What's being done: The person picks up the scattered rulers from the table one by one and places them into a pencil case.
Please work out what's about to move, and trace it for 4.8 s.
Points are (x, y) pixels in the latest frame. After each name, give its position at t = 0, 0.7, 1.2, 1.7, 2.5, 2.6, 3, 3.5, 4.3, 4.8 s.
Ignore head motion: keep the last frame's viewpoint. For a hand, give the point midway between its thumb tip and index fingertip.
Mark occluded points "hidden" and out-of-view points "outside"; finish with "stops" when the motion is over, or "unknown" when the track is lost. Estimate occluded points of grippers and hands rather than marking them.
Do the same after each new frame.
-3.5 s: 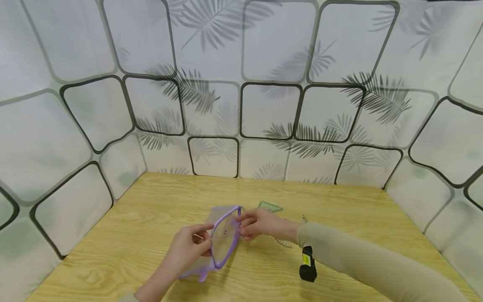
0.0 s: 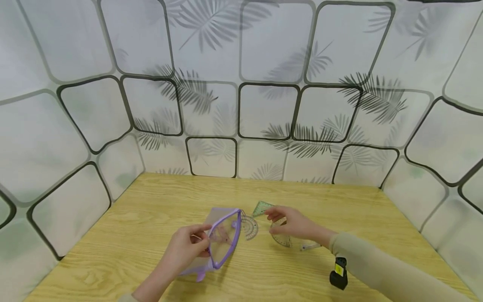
right hand: (267, 220) (281, 219) (291, 218) (297, 220) (302, 227) (303, 228) (303, 229) (302, 232) (305, 235) (306, 236)

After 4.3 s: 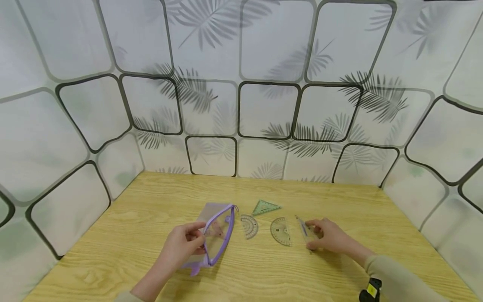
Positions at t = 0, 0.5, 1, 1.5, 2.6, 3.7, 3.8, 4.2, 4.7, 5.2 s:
clear triangle ruler: (308, 234) (307, 234) (308, 234) (309, 237) (306, 239) (305, 235) (305, 235) (301, 232) (293, 232) (283, 231)
right hand: (305, 235) (306, 236) (308, 237) (308, 238) (309, 238) (314, 234) (314, 234) (309, 230) (299, 230) (289, 228)

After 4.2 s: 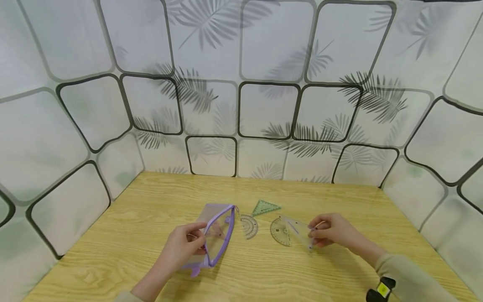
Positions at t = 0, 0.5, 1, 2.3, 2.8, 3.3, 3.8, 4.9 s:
clear triangle ruler: (301, 232) (293, 232) (283, 231) (259, 231) (251, 231) (243, 230) (238, 230) (225, 229)
right hand: (309, 230) (299, 230) (289, 228) (266, 230) (257, 229) (250, 227) (244, 227) (234, 224)

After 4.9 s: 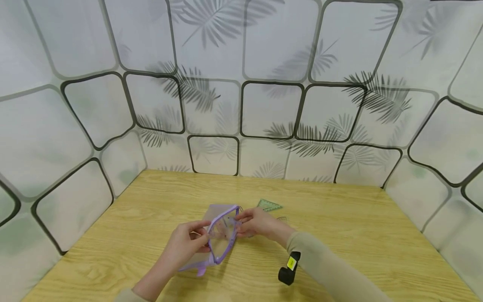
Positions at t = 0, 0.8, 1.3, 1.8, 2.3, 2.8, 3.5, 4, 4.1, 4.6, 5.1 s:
purple mesh zipper pencil case: (213, 239) (214, 239) (219, 251) (220, 253) (218, 247) (221, 243) (217, 247) (221, 254) (221, 254) (219, 248) (215, 239)
clear triangle ruler: (228, 229) (222, 231) (224, 241) stops
left hand: (210, 230) (210, 230) (214, 240) (216, 243) (214, 237) (217, 233) (213, 236) (216, 243) (215, 243) (214, 237) (211, 230)
right hand: (237, 224) (232, 224) (234, 236) (236, 237) (237, 229) (243, 225) (245, 224) (253, 226) (254, 226) (260, 223) (264, 220)

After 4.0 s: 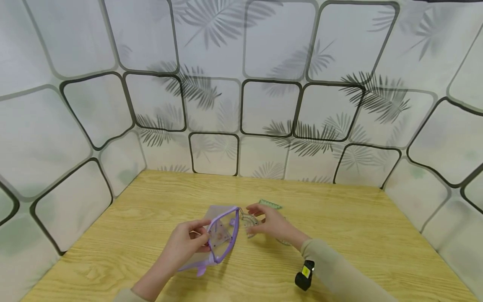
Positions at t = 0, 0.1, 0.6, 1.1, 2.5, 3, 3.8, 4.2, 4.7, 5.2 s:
purple mesh zipper pencil case: (214, 240) (214, 240) (212, 234) (210, 226) (214, 239) stops
yellowish transparent protractor: (284, 241) (284, 241) (284, 241) (284, 241) (284, 241) (282, 229) (282, 230) (282, 230) stops
left hand: (210, 229) (209, 229) (208, 224) (207, 217) (210, 229) stops
right hand: (247, 217) (248, 217) (254, 215) (258, 212) (275, 225) (278, 226) (280, 227) (279, 228) (280, 227) (283, 225)

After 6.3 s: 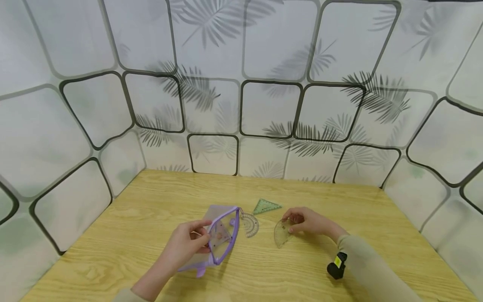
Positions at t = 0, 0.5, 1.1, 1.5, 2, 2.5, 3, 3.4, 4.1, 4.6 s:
yellowish transparent protractor: (282, 232) (279, 230) (276, 228) (275, 227) (274, 227) (271, 227) (263, 228) (257, 227) (251, 227) (244, 225)
right hand: (285, 225) (284, 223) (285, 222) (285, 222) (282, 224) (279, 223) (271, 224) (267, 224) (259, 226) (252, 224)

